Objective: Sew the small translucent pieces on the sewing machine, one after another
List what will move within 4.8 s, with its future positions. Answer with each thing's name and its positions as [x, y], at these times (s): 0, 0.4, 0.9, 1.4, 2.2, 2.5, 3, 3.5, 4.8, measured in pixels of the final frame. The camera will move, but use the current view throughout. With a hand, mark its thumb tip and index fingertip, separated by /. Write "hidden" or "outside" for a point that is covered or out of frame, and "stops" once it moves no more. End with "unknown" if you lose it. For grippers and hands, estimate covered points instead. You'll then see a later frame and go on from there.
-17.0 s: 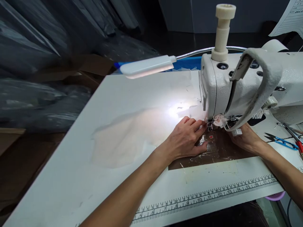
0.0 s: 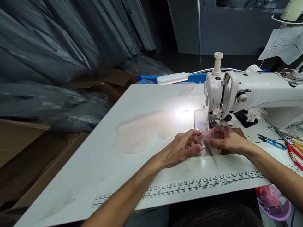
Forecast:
left hand: [204, 144]/[203, 135] [199, 142]/[198, 134] [198, 137]/[193, 129] [198, 137]/[194, 130] [208, 140]/[208, 137] [208, 134]/[209, 128] [208, 136]/[209, 126] [208, 136]/[210, 127] [209, 138]/[209, 133]
right hand: [206, 142]/[208, 140] [214, 142]/[206, 137] [215, 140]/[207, 134] [215, 140]/[207, 137] [218, 147]/[209, 147] [217, 142]/[209, 137] stops

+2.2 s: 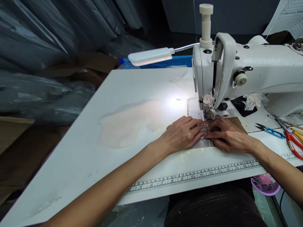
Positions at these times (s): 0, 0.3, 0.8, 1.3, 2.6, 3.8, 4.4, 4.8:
small translucent fabric piece: [203, 136] [201, 132] [201, 132] [201, 132] [205, 131] [206, 127] stops
left hand: [202, 132]/[203, 128] [202, 125]/[204, 118] [202, 127]/[204, 117] [202, 127]/[205, 117] [203, 130]/[203, 124] [202, 130]/[202, 131] [203, 129]/[204, 131] [202, 133]/[205, 132]
right hand: [213, 139]/[203, 139] [212, 133]/[203, 129] [211, 133]/[202, 128] [211, 132]/[203, 128] [212, 132]/[203, 128] [217, 123]/[209, 121] [214, 128]/[204, 123] [213, 129]/[203, 124]

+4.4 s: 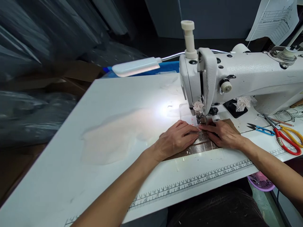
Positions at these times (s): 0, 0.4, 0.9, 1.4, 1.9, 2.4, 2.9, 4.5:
small translucent fabric piece: [200, 132] [199, 133] [198, 131] [197, 125] [192, 120] [188, 113] [183, 91] hidden
left hand: [197, 134]/[198, 136] [197, 138]/[199, 137] [195, 139]/[199, 132] [194, 136]/[199, 126] [195, 134]/[195, 127] [194, 128]/[195, 122] [184, 89]/[180, 99] [167, 101]/[166, 102]
right hand: [208, 132]/[198, 127] [207, 133]/[197, 129] [205, 134]/[197, 129] [206, 132]/[198, 129] [213, 117]/[213, 125] [213, 120]/[209, 118] [213, 120]/[213, 123] [214, 120]/[211, 121]

